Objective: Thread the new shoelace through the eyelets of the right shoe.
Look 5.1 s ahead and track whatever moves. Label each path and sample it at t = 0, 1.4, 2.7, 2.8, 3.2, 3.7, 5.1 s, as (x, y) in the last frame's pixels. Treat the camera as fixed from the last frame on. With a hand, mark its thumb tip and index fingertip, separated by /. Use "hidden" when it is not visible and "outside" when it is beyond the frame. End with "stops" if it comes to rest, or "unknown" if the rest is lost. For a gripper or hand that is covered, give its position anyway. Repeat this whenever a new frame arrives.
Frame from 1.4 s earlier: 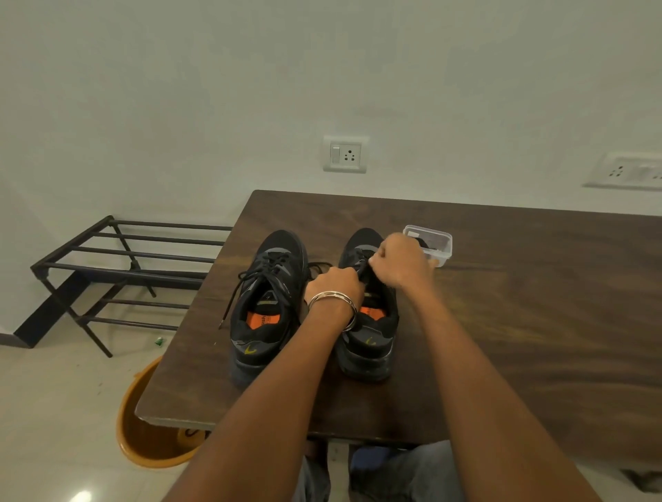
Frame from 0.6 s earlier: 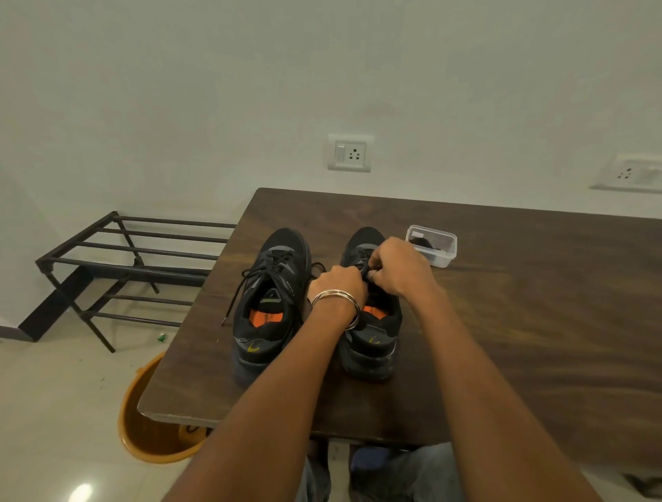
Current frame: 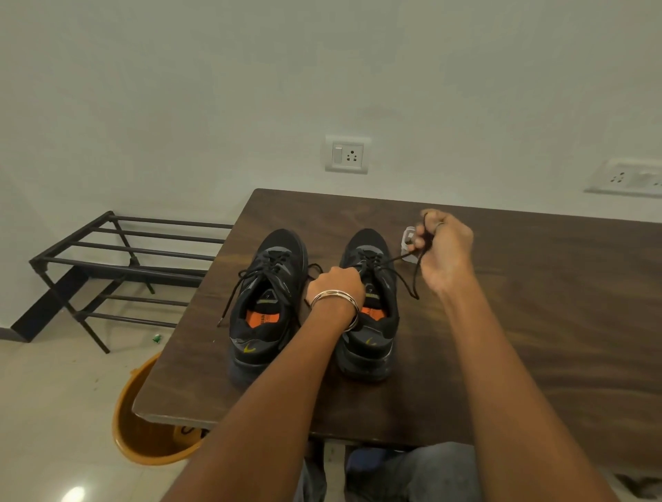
black shoelace: (400, 259) (370, 266) (365, 263) (362, 262) (373, 266) (369, 262) (353, 249)
left hand: (356, 279)/(347, 289) (356, 242)/(347, 256) (344, 253)/(347, 254) (348, 244)/(351, 244) (364, 254)/(363, 261) (360, 246)/(361, 242) (328, 220)/(334, 214)
right hand: (426, 226)/(420, 216) (374, 264)/(382, 265) (376, 278)/(393, 284) (375, 279)/(390, 283) (378, 285)/(381, 291) (376, 288)/(379, 290) (373, 289)/(379, 290)

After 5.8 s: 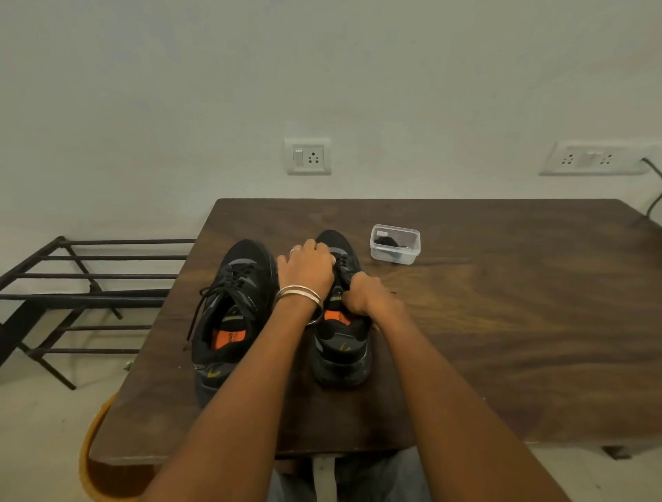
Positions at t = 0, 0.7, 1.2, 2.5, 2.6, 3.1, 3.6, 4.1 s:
black shoelace: (340, 265) (334, 268) (326, 263) (317, 269) (321, 268) (329, 266) (324, 262) (333, 261)
left hand: (325, 255)/(323, 252) (323, 271)/(325, 270) (301, 254)/(312, 264) (294, 261)/(289, 275) (289, 252)/(281, 254) (329, 283)/(316, 286) stops
right hand: (344, 294)/(351, 294) (345, 296)/(352, 293) (345, 296)/(351, 292) (345, 295)/(350, 292) (347, 292)/(352, 286) (338, 271)/(337, 269) (340, 260)/(338, 261) (341, 257)/(338, 247)

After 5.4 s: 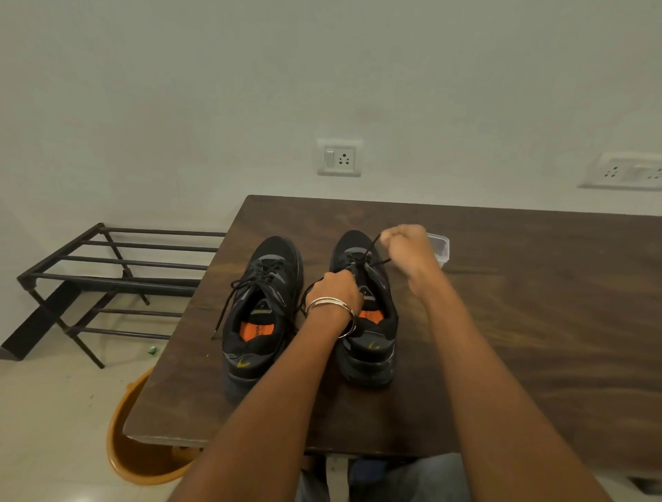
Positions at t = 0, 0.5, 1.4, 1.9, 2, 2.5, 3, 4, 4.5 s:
black shoelace: (369, 254) (355, 266) (355, 265) (383, 258) (376, 266) (355, 263) (399, 283) (373, 267) (355, 265)
left hand: (351, 288)/(346, 288) (356, 287)/(347, 286) (357, 288)/(348, 289) (352, 288)/(347, 290) (352, 288)/(348, 289) (356, 288)/(348, 287) (352, 288)/(346, 293) (365, 261)/(360, 254) (334, 253)/(338, 255)
right hand: (390, 242)/(375, 248) (362, 273)/(358, 271) (365, 275)/(364, 269) (398, 232)/(408, 242) (389, 244)/(415, 225) (368, 260)/(371, 265) (414, 260)/(421, 255) (380, 286)/(385, 286) (378, 289)/(379, 292)

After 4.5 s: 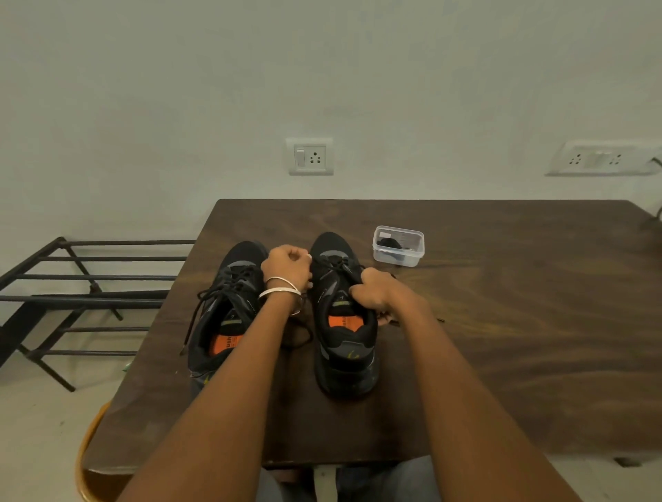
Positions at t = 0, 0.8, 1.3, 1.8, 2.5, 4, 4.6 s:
black shoelace: (329, 266) (320, 261) (342, 266) (324, 246) (336, 263) (339, 263) (322, 273)
left hand: (306, 255)/(310, 257) (289, 243)/(302, 250) (334, 262)/(337, 262) (296, 223)/(304, 217) (318, 247)/(327, 253) (328, 262)/(331, 259) (305, 268)/(297, 278)

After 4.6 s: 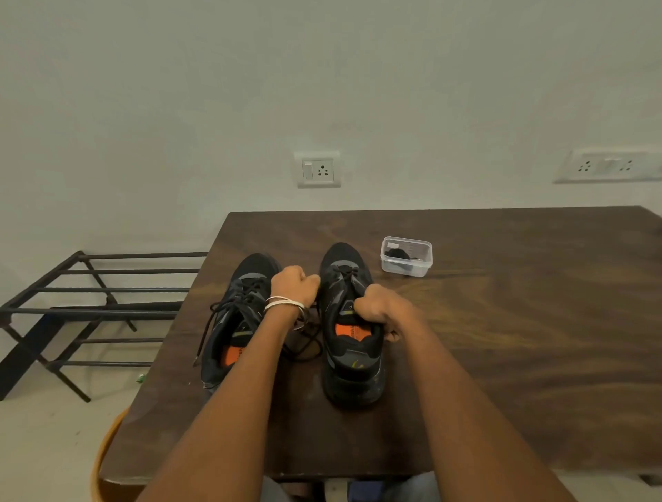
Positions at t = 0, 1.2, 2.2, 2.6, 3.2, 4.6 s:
black shoelace: (330, 284) (336, 275) (362, 263) (336, 276) (349, 273) (342, 273)
left hand: (314, 279)/(305, 289) (333, 292)/(324, 296) (337, 294)/(327, 293) (339, 297)/(328, 297) (336, 301)/(325, 284) (336, 301)/(323, 286)
right hand: (357, 304)/(361, 310) (347, 270)/(347, 267) (376, 248)/(373, 241) (341, 282)/(339, 276) (358, 242)/(364, 244) (346, 269)/(346, 263)

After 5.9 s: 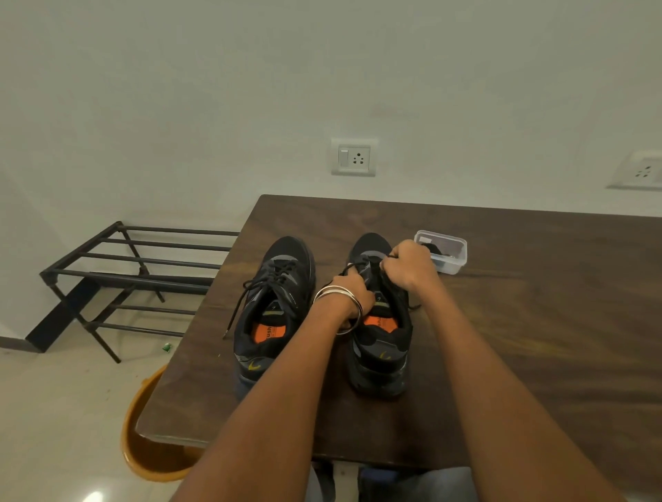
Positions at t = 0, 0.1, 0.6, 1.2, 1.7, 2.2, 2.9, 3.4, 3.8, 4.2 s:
black shoelace: (376, 265) (379, 265) (424, 299) (386, 264) (378, 263) (386, 266) (387, 267) (359, 259) (386, 268) (362, 254)
left hand: (367, 292)/(351, 267) (366, 292)/(351, 266) (375, 266)/(353, 271) (379, 261)/(377, 257) (363, 245)/(356, 249) (382, 256)/(377, 259) (376, 259)/(375, 270) (334, 231)/(333, 229) (376, 259)/(371, 260) (326, 231)/(319, 245)
right hand: (388, 261)/(390, 269) (389, 256)/(392, 265) (433, 251)/(437, 251) (388, 282)/(394, 283) (390, 286)/(395, 291) (389, 287)/(392, 291) (390, 290)/(392, 295) stops

